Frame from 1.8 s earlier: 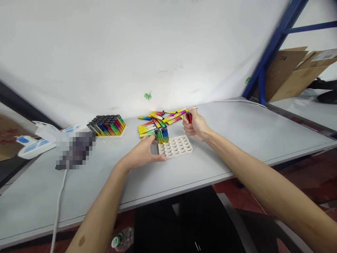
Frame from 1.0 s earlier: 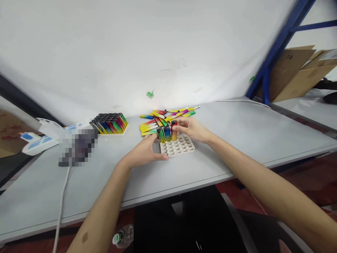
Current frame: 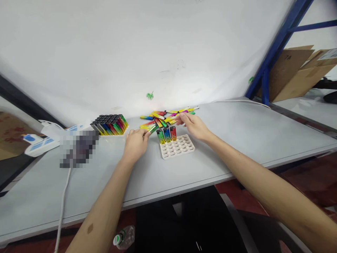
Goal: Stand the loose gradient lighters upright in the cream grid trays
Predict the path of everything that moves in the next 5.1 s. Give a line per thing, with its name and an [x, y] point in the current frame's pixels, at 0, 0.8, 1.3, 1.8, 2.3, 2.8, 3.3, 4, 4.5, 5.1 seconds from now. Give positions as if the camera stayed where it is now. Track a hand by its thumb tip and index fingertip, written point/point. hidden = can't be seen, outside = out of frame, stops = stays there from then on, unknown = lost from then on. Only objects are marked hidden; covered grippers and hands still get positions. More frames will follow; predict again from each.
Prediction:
green-yellow lighter: [150, 130] [190, 111] [194, 116] [191, 118] [191, 118] [183, 124] [178, 130] stops
grey-yellow lighter: hidden [153, 127] [149, 131] [149, 133] [149, 133] [149, 133] [147, 131] [158, 123] [194, 110] [194, 116]
left hand: [149, 132]/[149, 135] [145, 122]/[149, 114] [148, 135]/[148, 130] [149, 135]/[149, 133] [149, 135]/[148, 133] [148, 136]/[147, 134] [149, 135]/[144, 133] [159, 130]/[153, 127] [148, 129]/[148, 124] [149, 134]/[147, 138]
right hand: [180, 113]/[175, 121] [194, 94]/[184, 101] [191, 107]/[194, 118] [189, 109]/[191, 120] [189, 112]/[191, 120] [178, 117]/[179, 123] [176, 130]/[179, 130] [172, 120]/[170, 118] [193, 103]/[191, 104] [195, 98]/[188, 111]

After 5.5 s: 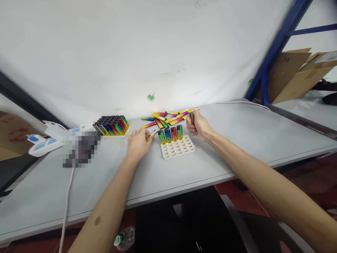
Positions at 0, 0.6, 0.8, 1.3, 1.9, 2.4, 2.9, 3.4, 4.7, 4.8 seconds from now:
grey-yellow lighter: [192, 119] [193, 118] [193, 118] [186, 125] [185, 129] [187, 132] [188, 134] [185, 131] stops
grey-yellow lighter: [151, 135] [151, 136] [150, 136] [150, 136] [149, 134] [149, 134] [149, 133] [157, 120] [196, 119] [197, 119]
left hand: [152, 136]/[150, 137] [153, 135]/[151, 134] [152, 136]/[151, 135] [149, 139]/[149, 135] [149, 138]/[148, 134] [149, 138]/[148, 134] [150, 137]/[148, 133] [161, 127]/[152, 123] [170, 163]/[162, 142] [169, 164]/[162, 141]
right hand: [189, 111]/[192, 122] [191, 109]/[193, 121] [192, 109]/[192, 121] [179, 119]/[182, 125] [181, 123]/[183, 126] [184, 132]/[186, 130] [188, 140]/[187, 133] [162, 118]/[163, 119] [193, 103]/[193, 119] [192, 105]/[194, 118]

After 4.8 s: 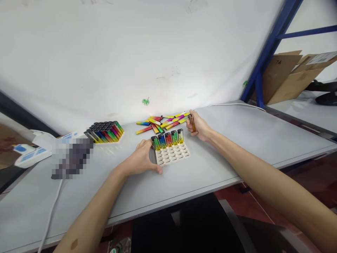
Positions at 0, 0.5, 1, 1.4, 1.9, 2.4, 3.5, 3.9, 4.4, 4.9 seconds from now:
grey-yellow lighter: [192, 124] [191, 121] [193, 123] [189, 119] [161, 141] [157, 147] stops
red-yellow lighter: [144, 130] [145, 130] [145, 133] [146, 137] [145, 136] [145, 134] [179, 105] [194, 118] [191, 123] [190, 123]
red-yellow lighter: [155, 129] [155, 129] [155, 129] [155, 129] [155, 129] [155, 129] [155, 129] [155, 129] [147, 133] [144, 137]
left hand: [164, 171]/[157, 147] [145, 136]/[142, 132] [144, 136]/[143, 134] [144, 139]/[144, 136] [141, 140]/[144, 137] [142, 140]/[146, 136] [147, 134]/[148, 130] [150, 141]/[157, 132] [149, 141]/[152, 140] [146, 138]/[146, 140]
right hand: [187, 110]/[190, 123] [189, 112]/[190, 122] [190, 114]/[189, 121] [186, 114]/[184, 119] [157, 149]/[162, 142] [158, 150]/[154, 143] [174, 98]/[176, 100] [193, 105]/[188, 117] [188, 115]/[191, 124] [190, 109]/[186, 122]

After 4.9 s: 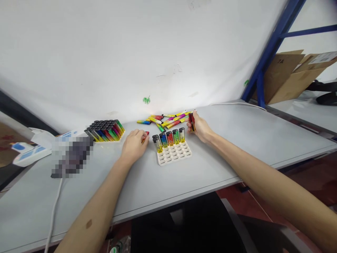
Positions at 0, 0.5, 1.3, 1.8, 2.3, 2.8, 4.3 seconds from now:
red-yellow lighter: [192, 122] [190, 120] [191, 123] [189, 116] [165, 143] stops
red-yellow lighter: [145, 136] [145, 138] [146, 137] [143, 135] [145, 134] [146, 134] [191, 102]
left hand: [147, 137]/[147, 139] [145, 139]/[145, 137] [145, 140]/[145, 137] [144, 138]/[145, 135] [147, 138]/[148, 132] [148, 137]/[149, 132] [151, 135]/[153, 132]
right hand: [192, 108]/[188, 121] [187, 109]/[191, 119] [189, 115]/[192, 125] [185, 112]/[184, 113] [164, 147]/[163, 140] [165, 145]/[164, 139] [186, 100]/[190, 103]

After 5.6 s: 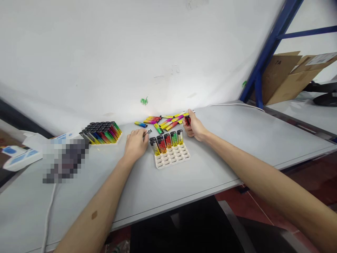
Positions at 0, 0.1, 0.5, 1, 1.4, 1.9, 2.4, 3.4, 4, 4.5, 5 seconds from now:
red-yellow lighter: [187, 120] [187, 121] [187, 121] [184, 113] [169, 142] stops
grey-yellow lighter: [147, 133] [146, 133] [146, 133] [145, 132] [144, 130] [146, 131] [147, 131] [181, 111] [190, 120] stops
green-yellow lighter: [158, 129] [158, 129] [158, 129] [158, 129] [158, 129] [158, 129] [158, 129] [158, 129] [158, 130] [152, 135] [150, 139]
left hand: [147, 135]/[148, 134] [147, 134]/[148, 133] [147, 134]/[148, 134] [147, 133]/[149, 125] [148, 132]/[146, 124] [150, 131]/[149, 128] [151, 134]/[149, 128] [148, 120]/[152, 121] [156, 141]/[163, 130] [152, 143]/[157, 138] [149, 144]/[155, 137]
right hand: [186, 111]/[187, 122] [186, 113]/[187, 122] [186, 115]/[184, 121] [183, 108]/[184, 109] [167, 146]/[170, 138] [170, 144]/[170, 136] [170, 134]/[170, 133] [182, 109]/[186, 109] [189, 108]/[187, 121] [188, 113]/[191, 124] [189, 114]/[192, 124]

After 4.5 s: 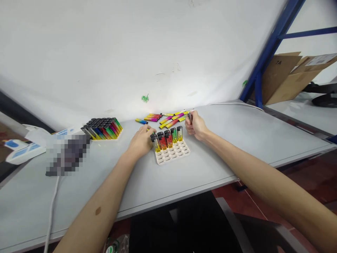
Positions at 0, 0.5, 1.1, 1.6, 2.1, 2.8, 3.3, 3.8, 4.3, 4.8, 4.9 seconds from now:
grey-yellow lighter: [190, 118] [191, 119] [189, 114] [175, 138] stops
green-yellow lighter: [152, 131] [150, 136] [147, 136] [141, 132] [142, 126] [151, 121] [173, 102] [193, 114] [190, 121] stops
blue-yellow lighter: [142, 121] [142, 121] [142, 121] [142, 121] [142, 121] [142, 121] [142, 121] [145, 126] [145, 132] stops
left hand: [152, 140]/[157, 135] [149, 141]/[155, 134] [150, 136]/[151, 137] [139, 121]/[146, 126] [146, 131]/[146, 125] [154, 127]/[152, 123] [143, 129]/[146, 126] [147, 127]/[147, 123] [150, 130]/[148, 133] stops
right hand: [188, 111]/[192, 121] [189, 111]/[192, 121] [187, 110]/[186, 111] [175, 141]/[174, 133] [175, 140]/[174, 134] [160, 118]/[160, 116] [177, 96]/[180, 95] [190, 101]/[188, 108] [187, 108]/[185, 121] [187, 113]/[190, 122] [187, 114]/[190, 122]

